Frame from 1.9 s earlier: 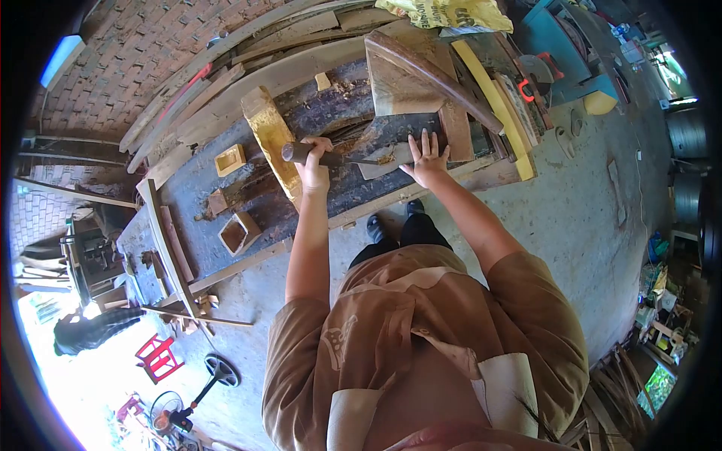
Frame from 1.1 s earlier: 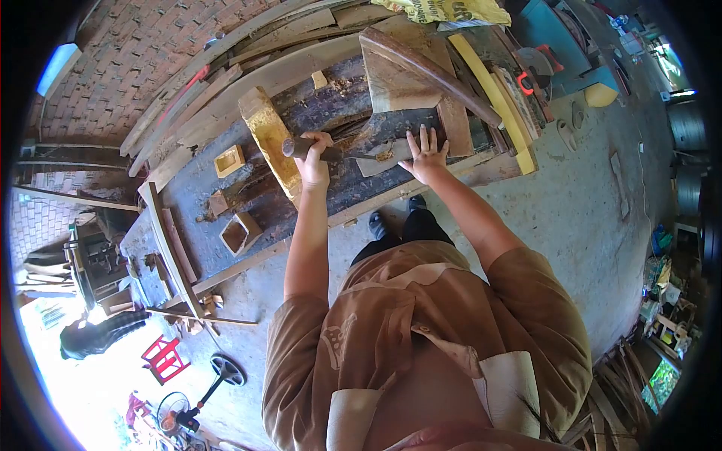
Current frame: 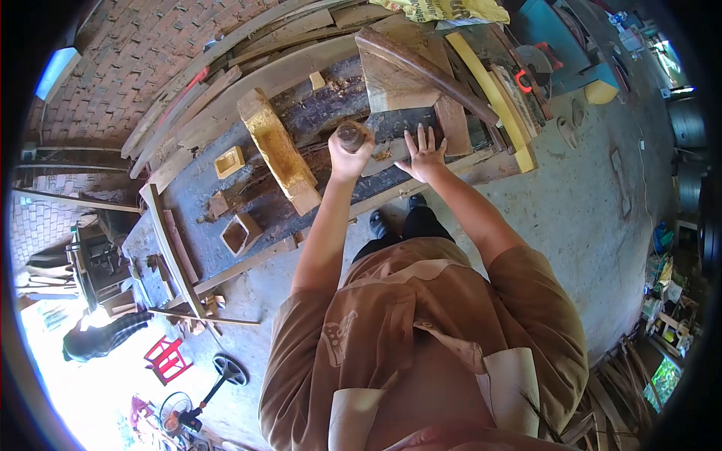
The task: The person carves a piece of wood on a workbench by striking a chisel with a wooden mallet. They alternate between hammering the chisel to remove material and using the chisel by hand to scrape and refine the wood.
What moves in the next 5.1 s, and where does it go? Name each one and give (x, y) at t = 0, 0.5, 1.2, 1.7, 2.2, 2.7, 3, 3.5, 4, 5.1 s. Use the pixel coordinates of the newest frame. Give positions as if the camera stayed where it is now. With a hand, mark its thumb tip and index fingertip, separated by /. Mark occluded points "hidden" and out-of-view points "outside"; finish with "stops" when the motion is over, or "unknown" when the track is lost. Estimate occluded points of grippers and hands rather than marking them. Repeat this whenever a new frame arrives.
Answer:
wooden-handled chisel: (353, 139) (363, 137) (345, 138) (346, 147) stops
long wooden club mallet: (431, 71) (425, 67) (375, 109) (371, 131) (375, 129) (366, 120) (382, 146) (342, 149) (333, 129) (362, 126)
left hand: (371, 138)/(366, 138) (378, 138)/(374, 137) (366, 136)/(362, 136) (368, 137)/(364, 138) (364, 142)/(359, 131) (358, 144)/(356, 141) (365, 146)/(357, 133) (361, 141)/(354, 131) (364, 147)/(359, 136) (363, 147)/(357, 132)
right hand: (398, 161)/(407, 130) (439, 84)/(459, 70) (445, 152)/(451, 127) (438, 158)/(447, 128) (456, 158)/(459, 123) (454, 161)/(457, 126) (464, 171)/(468, 134) (436, 171)/(438, 130) (427, 171)/(429, 127) (447, 158)/(448, 118)

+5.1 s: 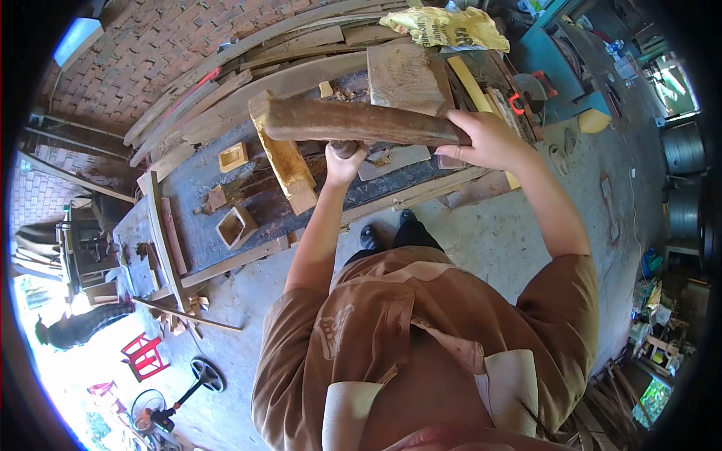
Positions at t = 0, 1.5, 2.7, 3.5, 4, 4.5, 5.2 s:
wooden-handled chisel: (346, 149) (339, 153) (322, 154) (333, 157) (336, 160) (339, 153) (352, 148)
long wooden club mallet: (370, 123) (427, 87) stops
left hand: (367, 147)/(362, 133) (355, 148)/(350, 146) (318, 148)/(316, 144) (341, 156)/(338, 149) (347, 157)/(344, 153) (352, 150)/(349, 146) (368, 147)/(365, 145)
right hand: (443, 153)/(446, 121) (396, 165)/(410, 140) unknown

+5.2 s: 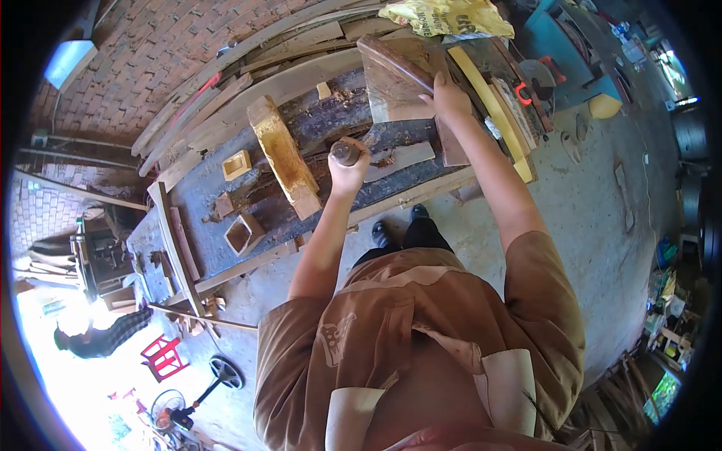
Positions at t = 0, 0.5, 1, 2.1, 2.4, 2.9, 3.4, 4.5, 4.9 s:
wooden-handled chisel: (347, 154) (344, 153) (345, 159) (341, 161) (342, 168) (344, 159) (345, 162) (339, 172) (333, 168)
long wooden club mallet: (423, 78) (352, 74) (322, 125) (348, 131) (356, 148) (342, 117) (344, 131) (405, 80) (422, 86)
left hand: (365, 152)/(361, 150) (361, 152)/(356, 150) (363, 155)/(359, 145) (361, 159)/(356, 148) (358, 155)/(353, 145) (364, 157)/(359, 149) (365, 154)/(358, 142) (357, 164)/(353, 163) (345, 162)/(340, 159)
right hand: (422, 90)/(440, 74) (412, 114)/(415, 74) (403, 167)/(406, 128) (415, 166)/(413, 126) (426, 166)/(420, 130) (420, 159)/(417, 121) (413, 172)/(413, 137) (412, 111)/(414, 91) (399, 168)/(405, 139)

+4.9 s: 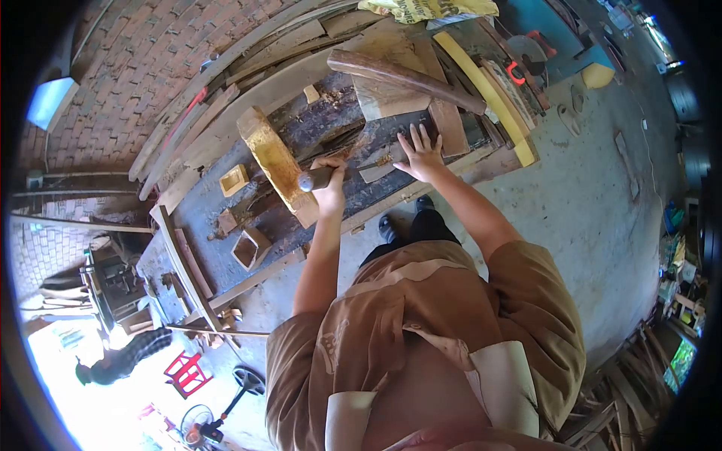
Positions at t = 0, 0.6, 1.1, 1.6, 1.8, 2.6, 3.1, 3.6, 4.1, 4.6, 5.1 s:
wooden-handled chisel: (329, 176) (319, 182) (321, 179) (323, 164) (326, 161) (335, 155) (337, 153) (339, 151) (339, 151) (342, 151) (348, 139)
left hand: (341, 168)/(336, 165) (310, 182)/(311, 174) (295, 176)/(296, 170) (303, 157)/(296, 154) (306, 151)/(301, 150) (318, 143)/(311, 143) (319, 139)/(307, 138) (327, 137)/(311, 136) (326, 135)/(311, 135) (342, 138)/(328, 138) (368, 131)/(351, 131)

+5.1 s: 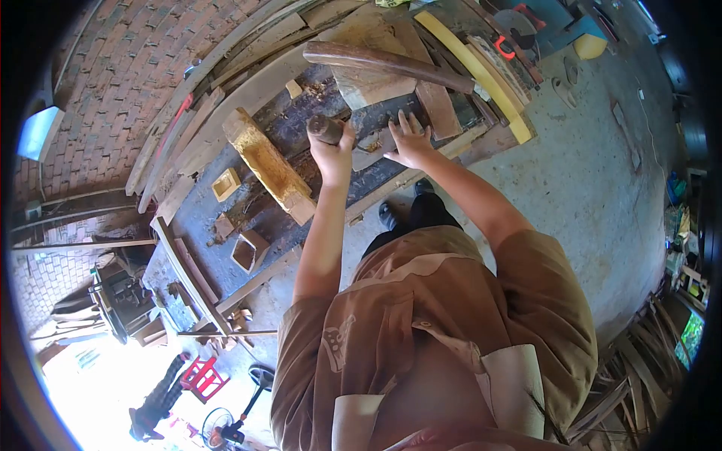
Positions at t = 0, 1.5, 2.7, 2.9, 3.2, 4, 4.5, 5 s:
wooden-handled chisel: (331, 133) (367, 129) (364, 143) (362, 147) (363, 144) (372, 145) stops
long wooden club mallet: (391, 63) (400, 74) (385, 116) (384, 127) (402, 99) (399, 102) (388, 130) (386, 54)
left hand: (350, 123)/(333, 124) (383, 130)/(361, 118) (382, 143)/(360, 132) (381, 142)/(358, 132) (381, 142)/(360, 134) (387, 146)/(364, 132) (388, 149)/(364, 137) (386, 145)/(367, 138)
right hand: (387, 150)/(392, 122) (465, 133)/(470, 97) (447, 171)/(448, 137) (444, 171)/(446, 140) (443, 179)/(450, 144) (444, 179)/(451, 146) (442, 172)/(445, 142) (405, 80)/(422, 67)

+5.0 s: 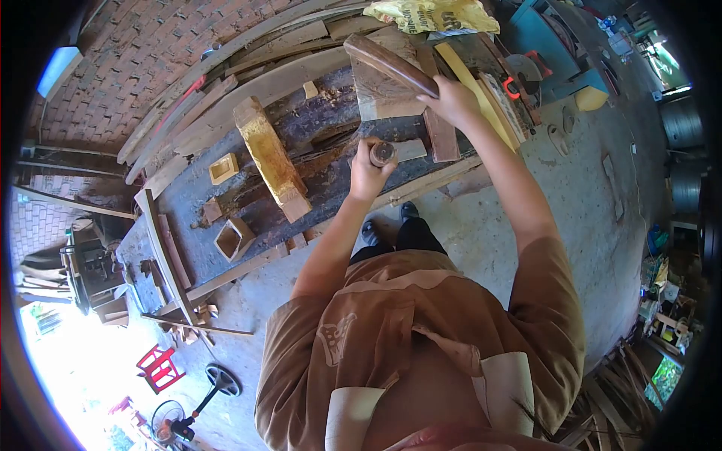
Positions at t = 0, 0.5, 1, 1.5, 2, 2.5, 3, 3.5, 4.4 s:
wooden-handled chisel: (382, 153) (374, 176) (370, 199) (347, 180) (331, 170) (336, 167) (351, 127) (387, 126) (390, 132)
left hand: (395, 153)/(379, 144) (389, 168)/(380, 162) (382, 200)/(376, 195) (361, 174)/(351, 170) (344, 163)/(332, 158) (352, 162)/(343, 155) (370, 134)/(366, 124) (394, 140)/(384, 124) (409, 129)/(391, 120)
right hand: (422, 98)/(438, 91) (382, 117)/(381, 90) (382, 168)/(379, 136) unknown

